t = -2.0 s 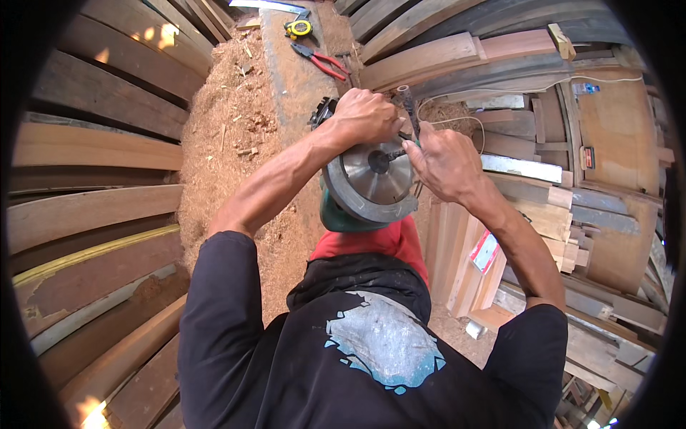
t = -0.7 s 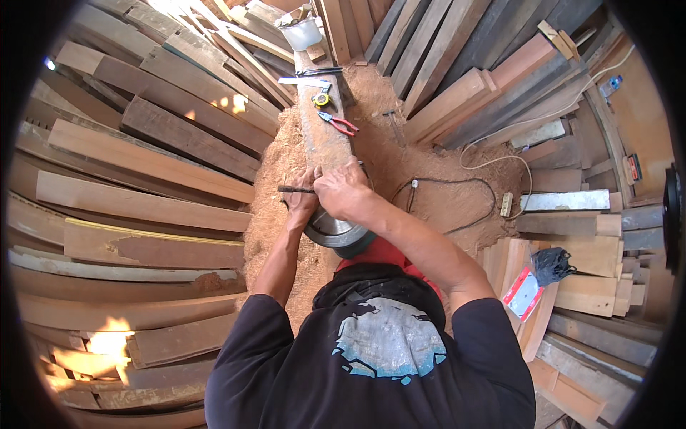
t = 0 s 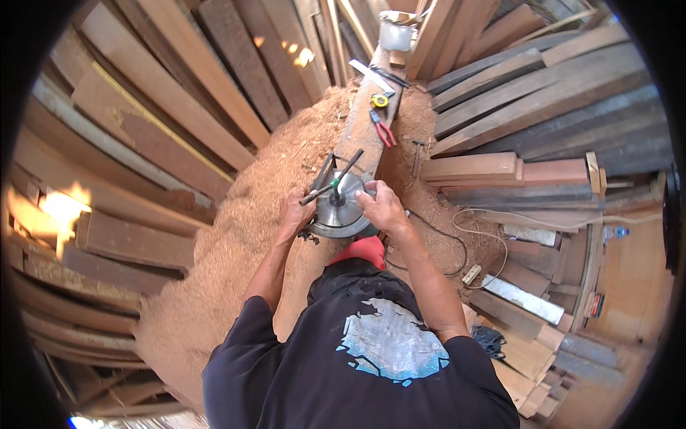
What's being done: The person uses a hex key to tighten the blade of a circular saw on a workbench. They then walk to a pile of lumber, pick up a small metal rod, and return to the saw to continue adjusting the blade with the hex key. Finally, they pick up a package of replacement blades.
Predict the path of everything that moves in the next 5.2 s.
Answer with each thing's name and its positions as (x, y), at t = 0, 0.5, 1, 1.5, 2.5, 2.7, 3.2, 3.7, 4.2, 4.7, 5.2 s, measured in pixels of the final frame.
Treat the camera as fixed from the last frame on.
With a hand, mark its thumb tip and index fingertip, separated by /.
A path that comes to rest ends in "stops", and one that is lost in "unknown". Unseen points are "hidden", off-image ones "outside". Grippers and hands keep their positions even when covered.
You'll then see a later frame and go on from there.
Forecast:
left hand: (309, 196)/(304, 199) (316, 201)/(308, 203) (313, 206)/(309, 205) (313, 207)/(308, 208) (307, 199)/(304, 204) (305, 198)/(302, 203) (312, 195)/(308, 193) (311, 203)/(308, 201) (313, 205)/(320, 199) (325, 215)/(335, 204) (326, 211)/(329, 203)
right hand: (352, 192)/(366, 180) (325, 187)/(326, 190) (334, 185)/(329, 192) (365, 150)/(372, 144) (355, 147)/(351, 136) (348, 179)/(339, 159) (328, 193)/(337, 188) (340, 197)/(344, 188) (350, 195)/(343, 191) (324, 158)/(324, 159) (316, 191)/(319, 189)

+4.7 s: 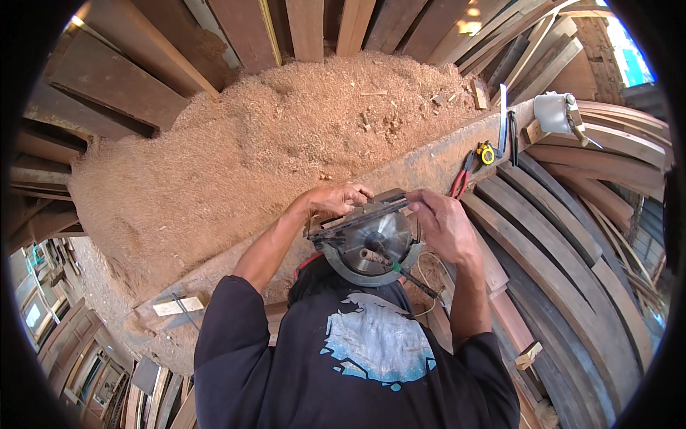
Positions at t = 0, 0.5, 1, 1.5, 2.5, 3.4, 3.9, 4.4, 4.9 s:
circular saw: (370, 242) (367, 247) (368, 246) (372, 243) (369, 222) (392, 219) (392, 209) (390, 215) (387, 215)
three-way socket wrench with green center: (396, 267) (396, 267) (396, 267) (396, 267) (388, 239) (421, 229) (423, 210) stops
left hand: (348, 212)/(367, 211) (353, 212)/(363, 208) (356, 210)/(356, 195) (360, 207)/(355, 201) (380, 185)/(372, 181) (417, 187)/(414, 178) (412, 171)/(407, 166) (410, 172)/(403, 171) (406, 175)/(400, 171)
right hand: (415, 209)/(411, 201) (370, 210)/(372, 207) (365, 205)/(368, 195) (372, 196)/(366, 189) (395, 237)/(390, 223) (415, 222)/(429, 227) (418, 202)/(434, 209) (422, 199)/(433, 204) (416, 198)/(426, 195)

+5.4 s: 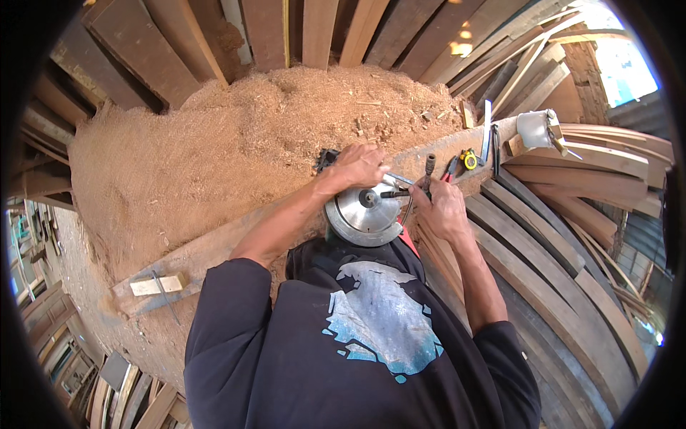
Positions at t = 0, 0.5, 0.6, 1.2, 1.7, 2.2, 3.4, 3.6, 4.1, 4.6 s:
circular saw: (364, 203) (360, 216) (361, 218) (362, 222) (364, 223) (367, 221) (367, 213) (368, 212) (369, 208) (364, 205)
three-way socket wrench with green center: (422, 190) (405, 214) (404, 215) (404, 221) (404, 220) (399, 217) (402, 202) (402, 198) (403, 188) (398, 189)
left hand: (380, 168)/(370, 166) (369, 185)/(369, 174) (373, 189)/(373, 177) (371, 189)/(369, 179) (378, 193)/(373, 184) (386, 189)/(383, 179) (387, 174)/(382, 168) (383, 170)/(382, 169) (379, 166)/(376, 166) (379, 163)/(373, 161)
right hand: (413, 189)/(420, 189) (398, 216)/(400, 223) (395, 217)/(399, 224) (392, 222)/(394, 230) (390, 221)/(393, 227) (384, 217)/(396, 215) (392, 197)/(406, 199) (393, 194)/(406, 195) (394, 183)/(407, 183) (397, 192)/(404, 185)

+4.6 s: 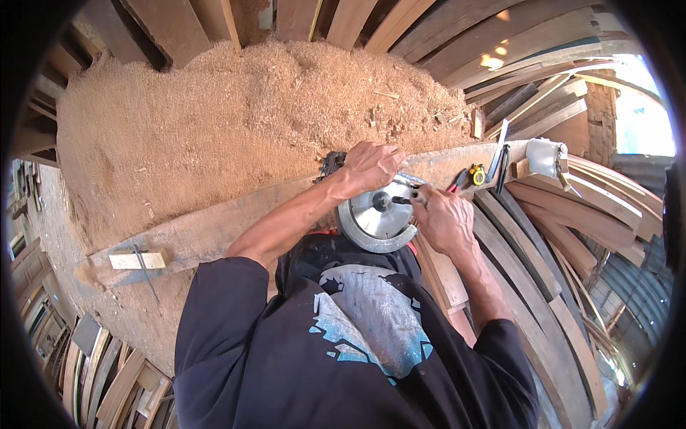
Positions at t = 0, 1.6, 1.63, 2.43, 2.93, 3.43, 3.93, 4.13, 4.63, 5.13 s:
circular saw: (377, 208) (371, 224) (371, 224) (372, 222) (374, 224) (382, 220) (396, 213) (395, 210) (389, 215) (388, 209)
three-way socket wrench with green center: (417, 199) (411, 238) (412, 238) (410, 228) (409, 230) (422, 221) (438, 209) (439, 208) (433, 213) (431, 203)
left hand: (401, 168)/(394, 164) (369, 198)/(365, 194) (369, 199)/(366, 194) (373, 192)/(366, 190) (377, 195)/(368, 188) (389, 182)/(384, 178) (415, 174)/(407, 176) (409, 173)/(406, 170) (400, 176)/(399, 171) (395, 169)/(389, 166)
right hand: (419, 204)/(425, 197) (400, 230)/(397, 232) (399, 229)/(396, 233) (398, 232)/(410, 231) (399, 232)/(409, 236) (410, 219)/(420, 229) (431, 208)/(440, 221) (432, 205)/(435, 222) (424, 211)/(433, 222) (420, 202)/(430, 211)

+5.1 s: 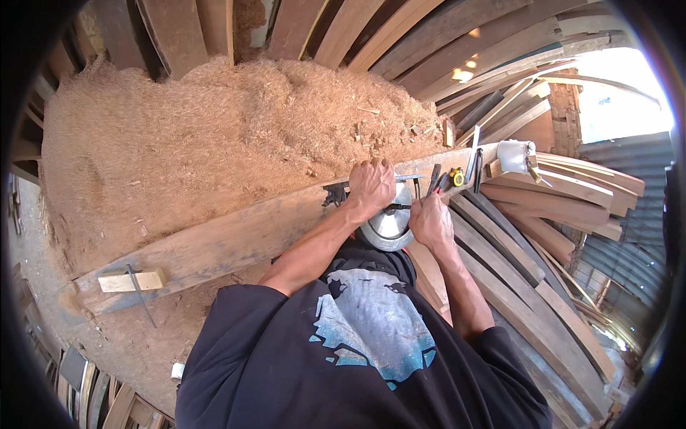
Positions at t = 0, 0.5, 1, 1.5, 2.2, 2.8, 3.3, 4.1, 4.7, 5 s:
circular saw: (385, 211) (385, 211) (386, 209) (387, 209) (385, 209) (378, 208) (379, 215) (375, 221) stops
three-way socket wrench with green center: (424, 202) (427, 197) (426, 197) (429, 195) (425, 198) (412, 194) (408, 209) (407, 223) (396, 211) (401, 227)
left hand: (389, 175)/(383, 172) (394, 177)/(387, 179) (393, 174)/(385, 177) (394, 176)/(388, 178) (395, 177)/(386, 179) (393, 175)/(381, 178) (395, 181)/(385, 180) (394, 190)/(386, 185) (387, 190)/(381, 186) (389, 189)/(381, 184)
right hand: (415, 201)/(424, 209) (417, 199)/(427, 205) (417, 195)/(425, 206) (419, 194)/(428, 203) (419, 196)/(425, 202) (408, 196)/(418, 195) (419, 214)/(410, 211) (403, 229)/(401, 216) (393, 223)/(399, 215) (401, 239)/(393, 228)

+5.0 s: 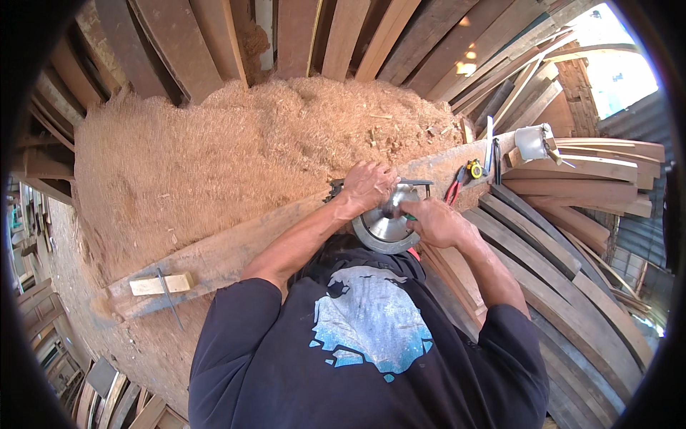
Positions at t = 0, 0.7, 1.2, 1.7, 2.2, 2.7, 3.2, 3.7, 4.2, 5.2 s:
left hand: (397, 182)/(389, 179) (394, 182)/(385, 181) (397, 183)/(388, 182) (398, 185)/(391, 183) (397, 189)/(394, 181) (401, 187)/(395, 182) (390, 186)/(382, 177) (391, 216)/(397, 206) (391, 214)/(399, 210) (392, 213)/(393, 208)
right hand: (410, 227)/(402, 218) (409, 226)/(404, 212) (433, 208)/(441, 201) (414, 227)/(407, 216) (403, 212)/(405, 216) (407, 223)/(408, 221) (418, 222)/(415, 203) (418, 222)/(416, 209) (436, 211)/(447, 198) (404, 215)/(410, 207)

